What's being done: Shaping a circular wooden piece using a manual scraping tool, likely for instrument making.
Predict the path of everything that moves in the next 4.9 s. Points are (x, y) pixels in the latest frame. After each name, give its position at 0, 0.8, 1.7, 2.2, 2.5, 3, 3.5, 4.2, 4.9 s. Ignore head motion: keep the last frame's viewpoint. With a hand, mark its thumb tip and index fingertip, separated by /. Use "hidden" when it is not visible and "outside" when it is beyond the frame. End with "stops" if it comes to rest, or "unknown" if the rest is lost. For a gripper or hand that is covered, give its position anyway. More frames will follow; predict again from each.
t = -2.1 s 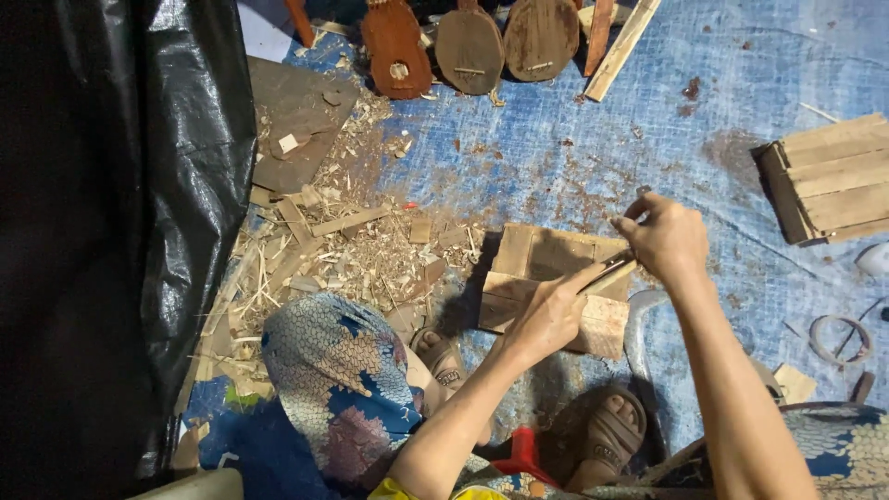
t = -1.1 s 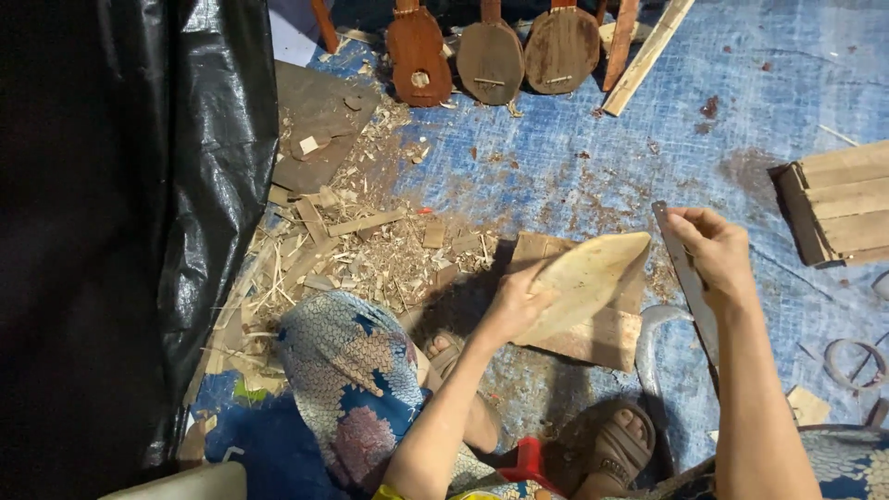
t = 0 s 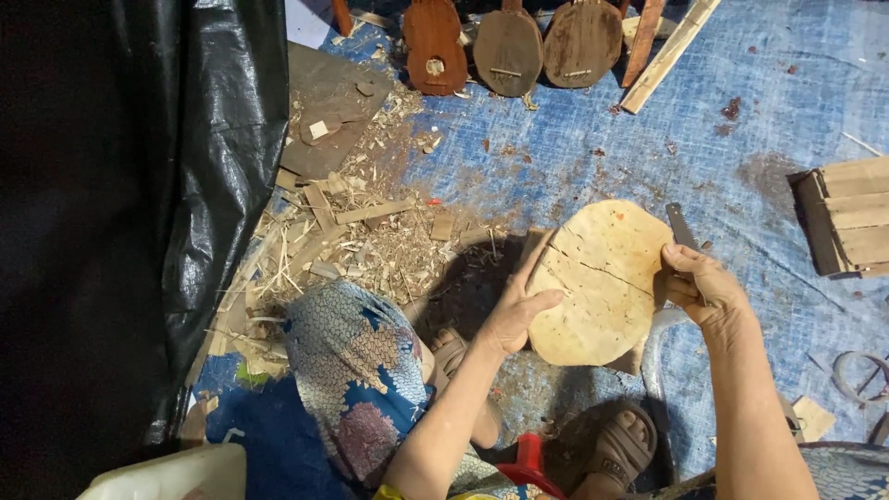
round pale wooden disc: (597, 283) (615, 297) (610, 295) (622, 296) (614, 280) (607, 290) (606, 285) (609, 287) (607, 294)
small piece of sandpaper: (664, 285) hidden hidden hidden (669, 247) (663, 257) hidden hidden hidden
left hand: (561, 299)/(548, 231) (598, 330)/(633, 268) (604, 320)/(625, 261) (603, 324)/(627, 280) (606, 302)/(631, 278) (601, 319)/(646, 280) (600, 324)/(634, 273) (605, 327)/(641, 277) (596, 323)/(612, 284)
right hand: (671, 247)/(670, 252) (672, 207)/(672, 208) (653, 214)/(652, 215) (679, 218)/(666, 227) (679, 209)/(666, 217) (672, 218)/(678, 217) (681, 219)/(680, 219) (675, 227)/(681, 222) (647, 244)/(650, 238)

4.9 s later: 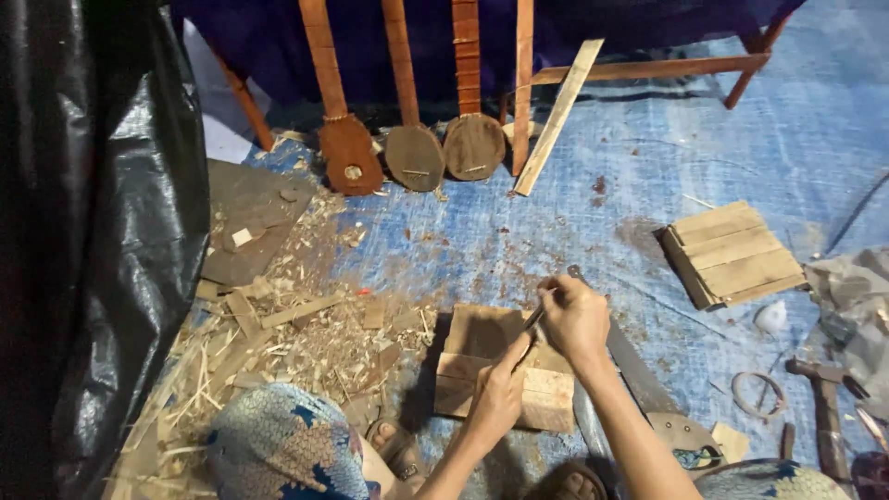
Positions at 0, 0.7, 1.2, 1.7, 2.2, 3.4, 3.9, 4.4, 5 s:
round pale wooden disc: (522, 343) (529, 345) (526, 342) (529, 336) (525, 338) (527, 332) (506, 332) (520, 333) (497, 329)
small piece of sandpaper: hidden hidden (549, 307) (571, 297) (563, 301) hidden (547, 311) (571, 310) (597, 309)
left hand: (519, 373)/(524, 333) (524, 383)/(537, 336) (523, 373)/(536, 331) (529, 367)/(544, 333) (530, 367)/(546, 329) (511, 363)/(524, 326) (497, 354)/(494, 315) (516, 357)/(525, 319) (478, 343)/(464, 302)
right hand: (546, 292)/(548, 287) (564, 288)/(562, 291) (554, 292)/(550, 296) (575, 290)/(576, 282) (563, 284)/(563, 282) (559, 266)/(558, 266) (550, 278)/(538, 295) (552, 258)/(559, 266) (605, 269)/(592, 286)

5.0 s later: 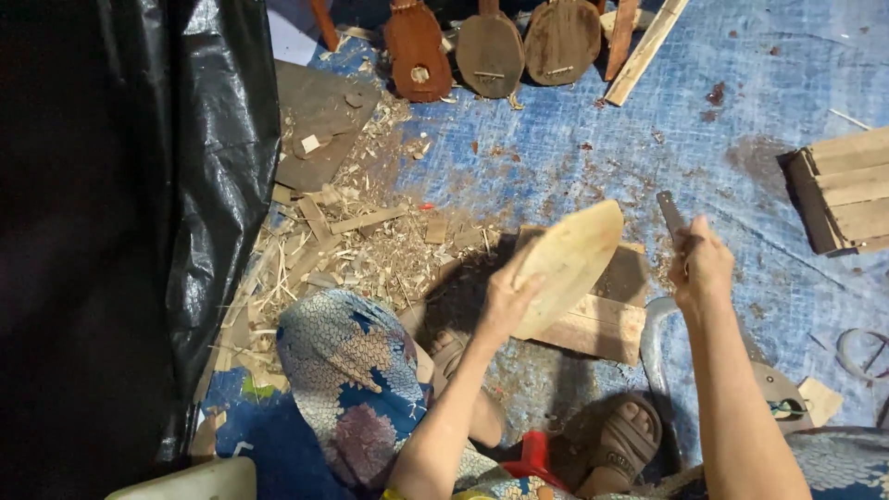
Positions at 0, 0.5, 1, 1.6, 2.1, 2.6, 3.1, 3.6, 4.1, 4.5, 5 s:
round pale wooden disc: (567, 267) (569, 260) (574, 263) (573, 268) (566, 262) (576, 277) (584, 273) (592, 263) (597, 269) stops
small piece of sandpaper: (685, 258) (679, 239) (663, 241) (661, 241) (667, 224) (583, 264) (613, 242) (616, 245) (620, 247) (623, 253) (661, 250)
left hand: (544, 280)/(534, 235) (500, 264)/(499, 248) (485, 254)/(511, 244) (509, 265)/(513, 261) (551, 284)/(543, 235) (569, 300)/(577, 269) (582, 297)/(595, 256) (592, 301)/(599, 276) (595, 301)/(605, 263) (589, 296)/(602, 260) (584, 300)/(594, 256)
right hand: (705, 214)/(684, 232) (692, 225)/(687, 219) (678, 226)/(671, 222) (678, 225)/(668, 220) (667, 220)/(675, 210) (597, 217)/(600, 238) (628, 212)/(633, 230) (577, 244)/(598, 260) (628, 221)/(653, 228) (620, 221)/(644, 227) (675, 219)/(669, 223)

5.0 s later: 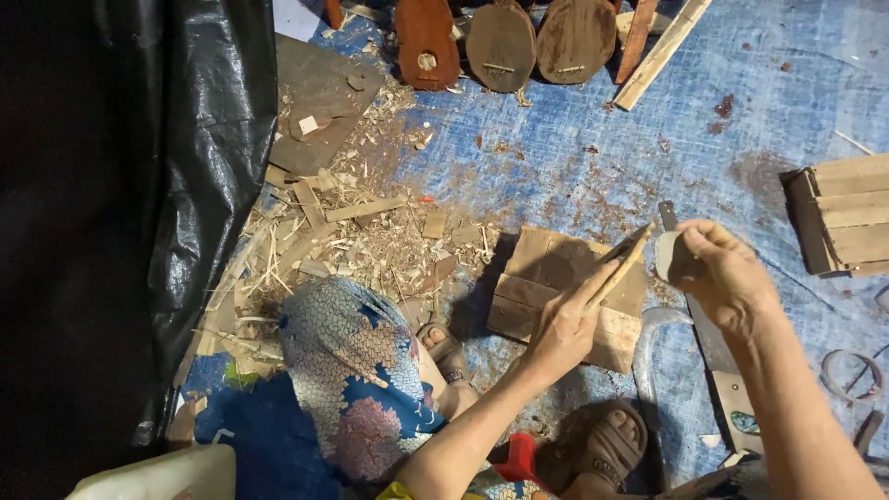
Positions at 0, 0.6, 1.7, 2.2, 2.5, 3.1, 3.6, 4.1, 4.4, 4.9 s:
round pale wooden disc: (611, 274) (605, 274) (614, 277) (606, 278) (611, 282) (613, 277) (614, 273) (608, 254) stops
small piece of sandpaper: (675, 257) (634, 252) hidden hidden hidden (647, 235) (644, 221) (600, 266) (606, 261) (628, 246)
left hand: (595, 303)/(610, 260) (597, 304)/(623, 267) (590, 319)/(611, 278) (598, 310)/(613, 265) (592, 317)/(612, 274) (612, 307)/(614, 242) (612, 315)/(622, 260) (610, 296)/(612, 291) (611, 282)/(610, 286) (609, 295)/(619, 283)
right hand: (692, 226)/(686, 229) (651, 227)/(656, 226) (668, 215)/(669, 223) (630, 232)/(640, 237) (657, 230)/(660, 237) (653, 210)/(647, 219) (654, 208)/(644, 216) (605, 238)/(610, 240) (604, 250)/(611, 252) (640, 220)/(649, 227)

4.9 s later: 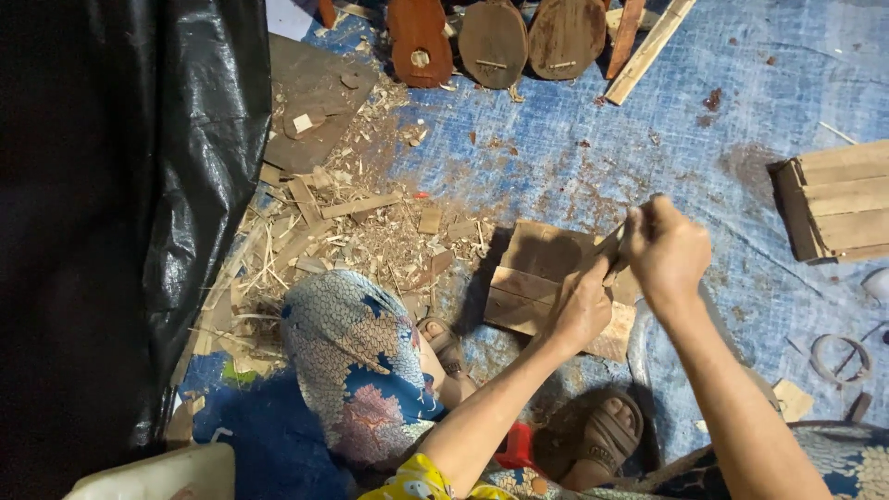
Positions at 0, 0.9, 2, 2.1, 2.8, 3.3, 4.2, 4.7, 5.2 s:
round pale wooden disc: (606, 256) (611, 254) (606, 261) (604, 262) (605, 265) (590, 253) (590, 268) (587, 267) (587, 280)
small piece of sandpaper: (624, 240) hidden hidden hidden hidden hidden (664, 248) (662, 244) (660, 240)
left hand: (605, 290)/(616, 278) (603, 289)/(618, 263) (624, 289)/(629, 302) (613, 275)/(631, 290) (619, 276)/(624, 301) (564, 287)/(567, 247) (523, 259)/(507, 229) (546, 271)/(533, 268) (587, 285)/(588, 254)
right hand: (636, 215)/(644, 221) (641, 242)/(650, 232) (632, 242)/(640, 242) (642, 230)/(649, 229) (638, 225)/(642, 226) (700, 203)/(693, 211) (656, 221)/(655, 228) (634, 232)/(632, 226) (655, 203)/(654, 205)

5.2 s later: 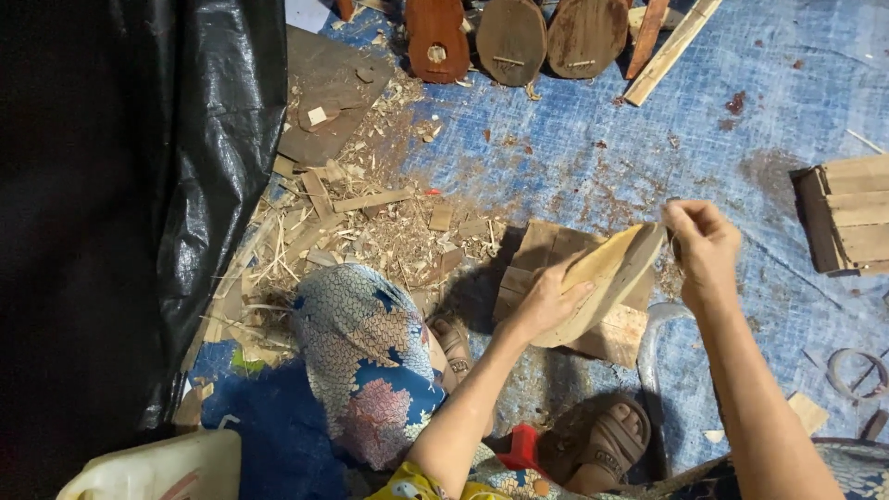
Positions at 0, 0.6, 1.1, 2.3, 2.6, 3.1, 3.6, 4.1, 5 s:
round pale wooden disc: (597, 283) (614, 286) (617, 288) (613, 288) (623, 272) (620, 270) (612, 268) (617, 269) (622, 279)
small piece of sandpaper: (674, 246) (665, 250) (658, 253) (637, 250) (694, 247) (695, 242) (704, 244) (692, 229) (666, 244)
left hand: (597, 289)/(600, 258) (608, 305)/(625, 271) (607, 309)/(628, 274) (616, 294)/(630, 260) (605, 302)/(618, 264) (599, 306)/(606, 259) (597, 304)/(596, 253) (599, 303)/(602, 259) (606, 311)/(619, 269)
right hand: (670, 208)/(669, 210) (657, 212)/(672, 228) (652, 222)/(667, 234) (652, 214)/(665, 236) (709, 218)/(703, 236) (688, 224)/(689, 231) (741, 217)/(669, 212) (692, 227)/(687, 220) (671, 219)/(676, 236)

